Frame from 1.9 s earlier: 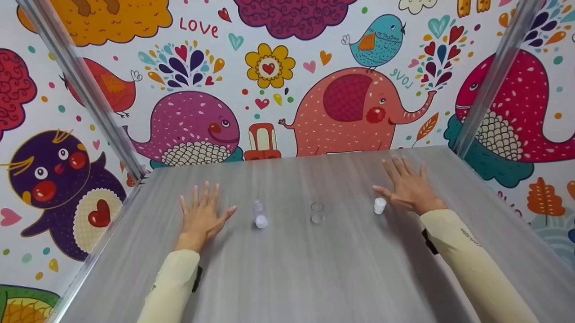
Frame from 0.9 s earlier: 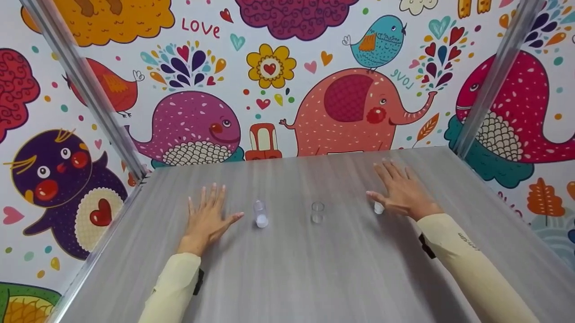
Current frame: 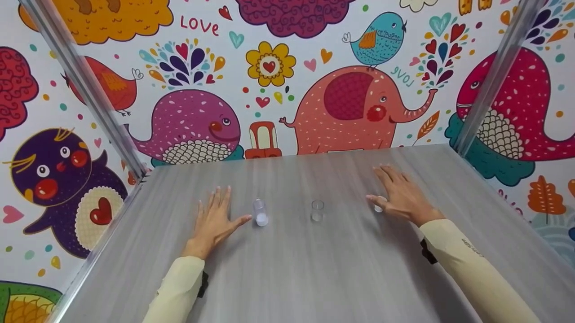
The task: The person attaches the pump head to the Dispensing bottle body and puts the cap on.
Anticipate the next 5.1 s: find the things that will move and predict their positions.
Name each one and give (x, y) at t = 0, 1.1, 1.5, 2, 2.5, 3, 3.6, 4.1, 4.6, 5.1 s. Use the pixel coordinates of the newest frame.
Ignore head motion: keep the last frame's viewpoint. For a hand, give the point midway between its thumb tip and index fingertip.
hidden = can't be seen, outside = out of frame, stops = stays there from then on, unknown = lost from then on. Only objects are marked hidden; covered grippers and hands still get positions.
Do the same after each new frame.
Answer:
right hand: (369, 188) (372, 194) (375, 193) (376, 198) (380, 200) (379, 202) stops

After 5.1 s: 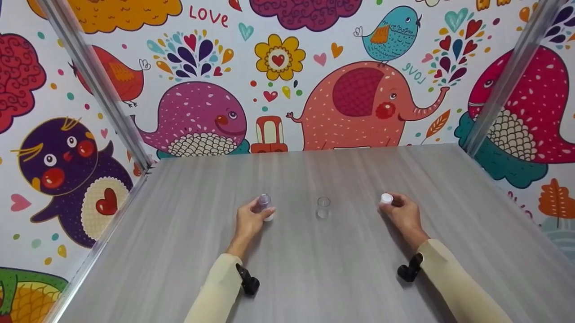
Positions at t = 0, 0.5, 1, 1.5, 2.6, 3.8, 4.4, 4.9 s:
white pump head: (386, 199) (387, 198) (385, 197) (381, 197) (374, 192) (361, 184) (354, 181) (348, 182)
right hand: (384, 205) (385, 203) (384, 201) (381, 202) (373, 197) (358, 189) (350, 185) (346, 187)

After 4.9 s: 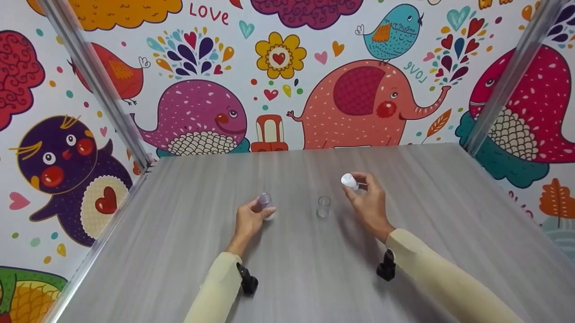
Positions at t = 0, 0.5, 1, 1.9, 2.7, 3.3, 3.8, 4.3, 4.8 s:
white pump head: (349, 181) (342, 183) (335, 182) (322, 187) (315, 187) (301, 189) (297, 190) (292, 189) (286, 190)
right hand: (347, 186) (339, 187) (332, 188) (319, 192) (312, 192) (298, 195) (294, 195) (290, 194) (284, 196)

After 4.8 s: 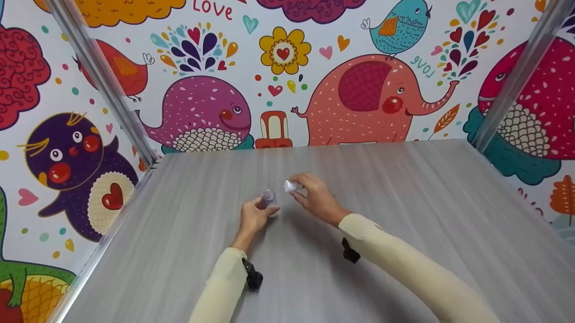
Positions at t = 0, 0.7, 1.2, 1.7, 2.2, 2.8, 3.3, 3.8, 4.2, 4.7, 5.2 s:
white pump head: (290, 187) (284, 185) (276, 184) (271, 186) (268, 189) (267, 190) (265, 191) (267, 186) stops
right hand: (288, 193) (282, 191) (275, 189) (270, 190) (269, 194) (263, 201) (261, 192) (266, 188) (265, 191) stops

